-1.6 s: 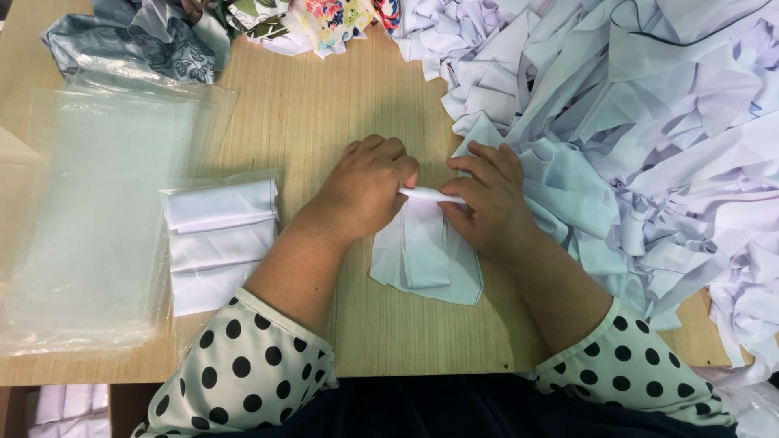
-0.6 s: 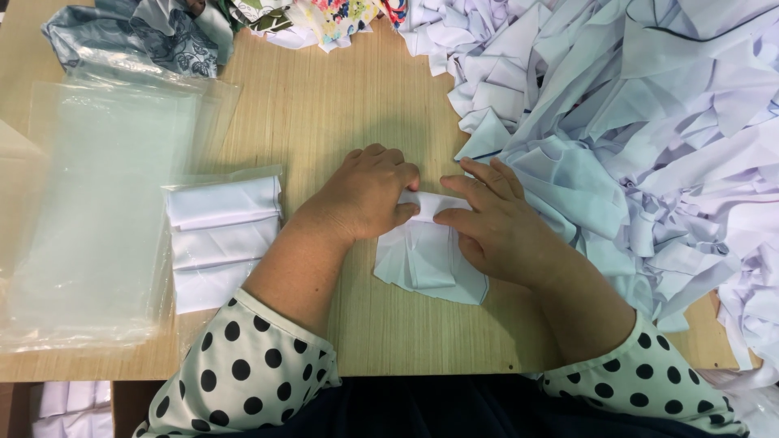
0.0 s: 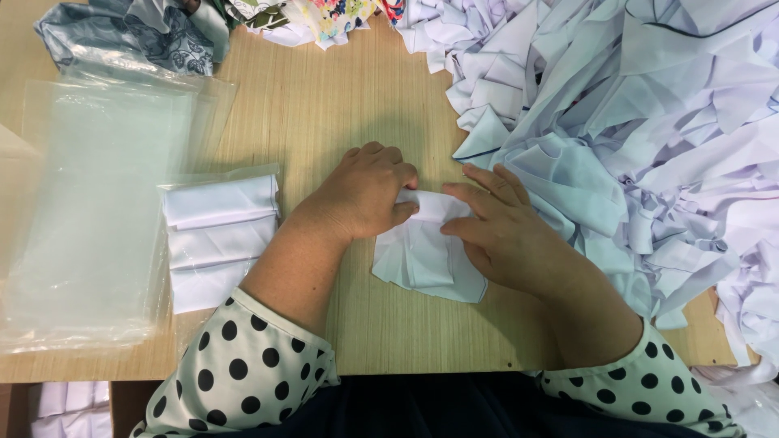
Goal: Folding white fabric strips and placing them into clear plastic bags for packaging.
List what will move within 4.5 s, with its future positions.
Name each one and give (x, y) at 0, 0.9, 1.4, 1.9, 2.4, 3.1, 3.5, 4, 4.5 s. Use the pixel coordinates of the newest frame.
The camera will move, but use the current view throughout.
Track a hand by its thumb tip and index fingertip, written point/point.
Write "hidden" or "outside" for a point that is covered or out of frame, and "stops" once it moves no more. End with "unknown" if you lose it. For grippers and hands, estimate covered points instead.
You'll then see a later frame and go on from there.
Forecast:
white fabric strip: (428, 243) (430, 242) (431, 228) (430, 213) (430, 208) (432, 210) (432, 216) (442, 230) (456, 272)
left hand: (411, 202)/(407, 190) (411, 228)/(415, 196) (401, 165)/(401, 144) (389, 160)/(411, 143) (391, 171)/(401, 164) (419, 222)/(428, 195) (433, 217)/(435, 219) (442, 304)/(439, 281) (458, 349)/(454, 348)
right hand: (470, 235)/(452, 234) (457, 226)/(454, 211) (459, 190)/(457, 191) (452, 219)/(443, 211) (475, 194)/(475, 190) (477, 224)/(475, 216) (469, 310)/(473, 288) (474, 304)/(478, 301) (499, 355)/(501, 347)

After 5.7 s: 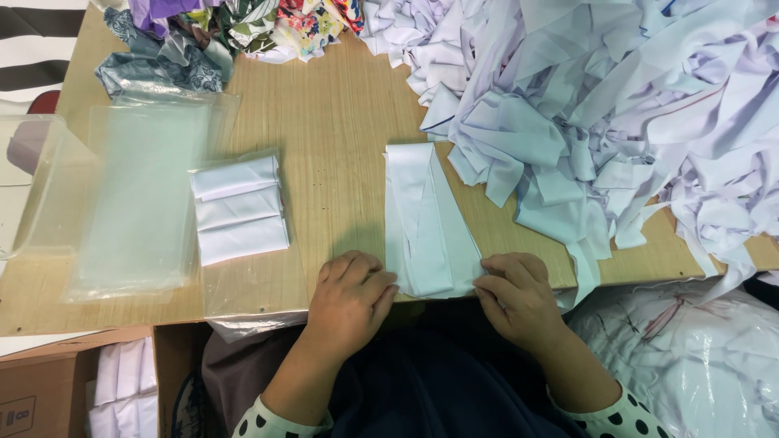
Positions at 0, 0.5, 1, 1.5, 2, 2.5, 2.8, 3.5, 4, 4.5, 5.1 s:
white fabric strip: (426, 225) (428, 234) (425, 228) (419, 229) (418, 225) (417, 225) (418, 229) (421, 231) (422, 233) (423, 236) (425, 242)
left hand: (392, 287)/(391, 277) (408, 301)/(403, 295) (442, 330)/(451, 291) (436, 320)/(443, 293) (428, 300)/(440, 285) (436, 295)/(445, 277) (450, 285)/(446, 275) (449, 281)/(446, 217) (450, 280)/(448, 204) (451, 281)/(444, 202) (448, 288)/(431, 213)
right hand: (476, 287)/(479, 286) (494, 280)/(504, 268) (485, 275)/(486, 281) (463, 286)/(452, 291) (448, 291)/(442, 290) (453, 295)/(451, 288) (450, 245)/(445, 240) (438, 184)/(430, 182) (415, 161)/(412, 151) (421, 170)/(418, 165) (429, 189)/(428, 188)

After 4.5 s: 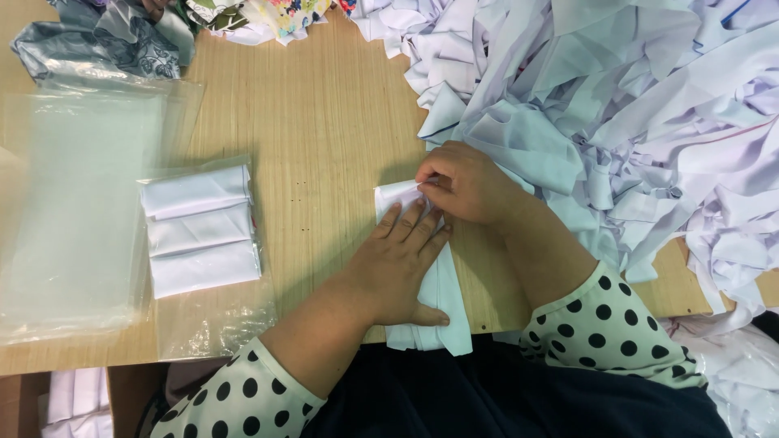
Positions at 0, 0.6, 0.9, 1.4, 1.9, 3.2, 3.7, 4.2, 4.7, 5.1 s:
white fabric strip: (421, 266) (423, 272) (425, 272) (423, 271) (423, 271) (422, 241) stops
left hand: (451, 322)/(446, 227) (447, 326)/(431, 240) (448, 322)/(421, 234) (448, 320)/(419, 231) (447, 318)/(421, 241) (440, 282)/(438, 207) (440, 280)/(433, 212) stops
right hand: (421, 188)/(419, 183) (430, 211)/(429, 210) (428, 221)/(432, 224) (431, 192)/(422, 183) (426, 202)/(428, 195) (443, 196)/(447, 193) (433, 176)/(430, 161) (434, 179)/(436, 177) stops

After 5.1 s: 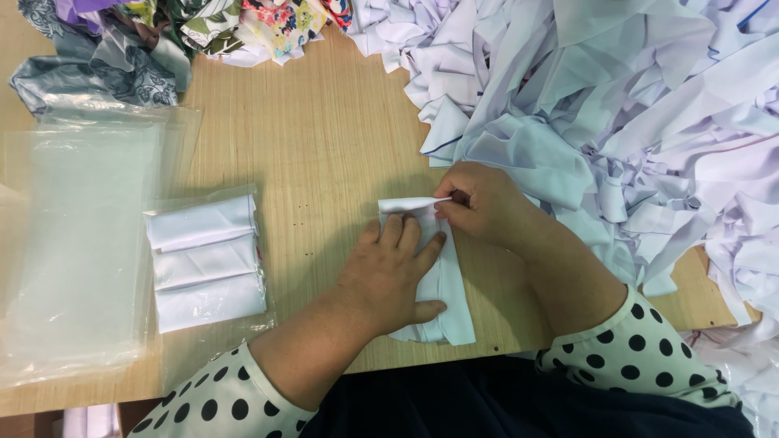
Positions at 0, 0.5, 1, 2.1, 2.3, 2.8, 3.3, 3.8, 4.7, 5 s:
left hand: (442, 303)/(437, 236) (441, 306)/(428, 239) (436, 309)/(417, 241) (417, 241)/(415, 243) (416, 246)/(414, 245) (431, 292)/(420, 242) (407, 272)/(418, 250) (416, 267)/(414, 258) (417, 273)/(415, 266) (414, 269)/(416, 246)
right hand: (439, 205)/(442, 201) (442, 220)/(445, 225) (447, 235)/(449, 236) (446, 268)/(452, 265) (450, 351)/(447, 323) (446, 333)/(451, 325) (444, 284)/(443, 281) (447, 279)/(442, 276) (445, 302)/(443, 290) (446, 304)/(444, 297)

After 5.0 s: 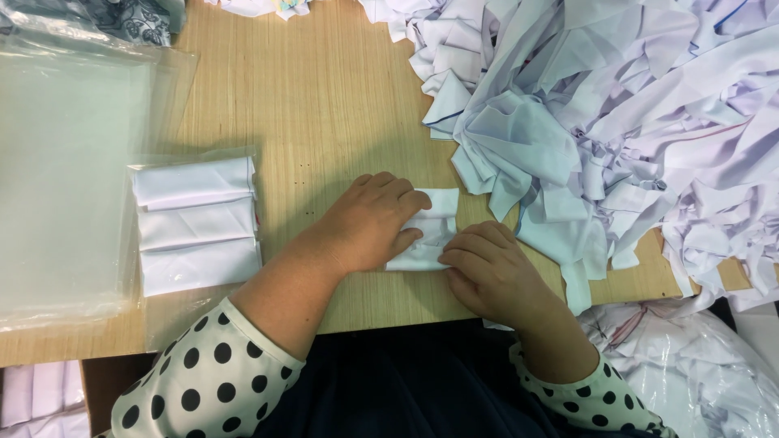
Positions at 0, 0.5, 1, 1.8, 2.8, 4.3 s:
left hand: (416, 231)/(416, 210) (422, 253)/(414, 239) (407, 235)/(415, 222) (413, 230)/(406, 232) (406, 226)/(409, 199) (412, 257)/(410, 232)
right hand: (443, 266)/(442, 259) (448, 245)/(440, 232) (445, 232)/(443, 225) (451, 207)/(450, 192) (431, 214)/(436, 208) (448, 245)/(442, 244)

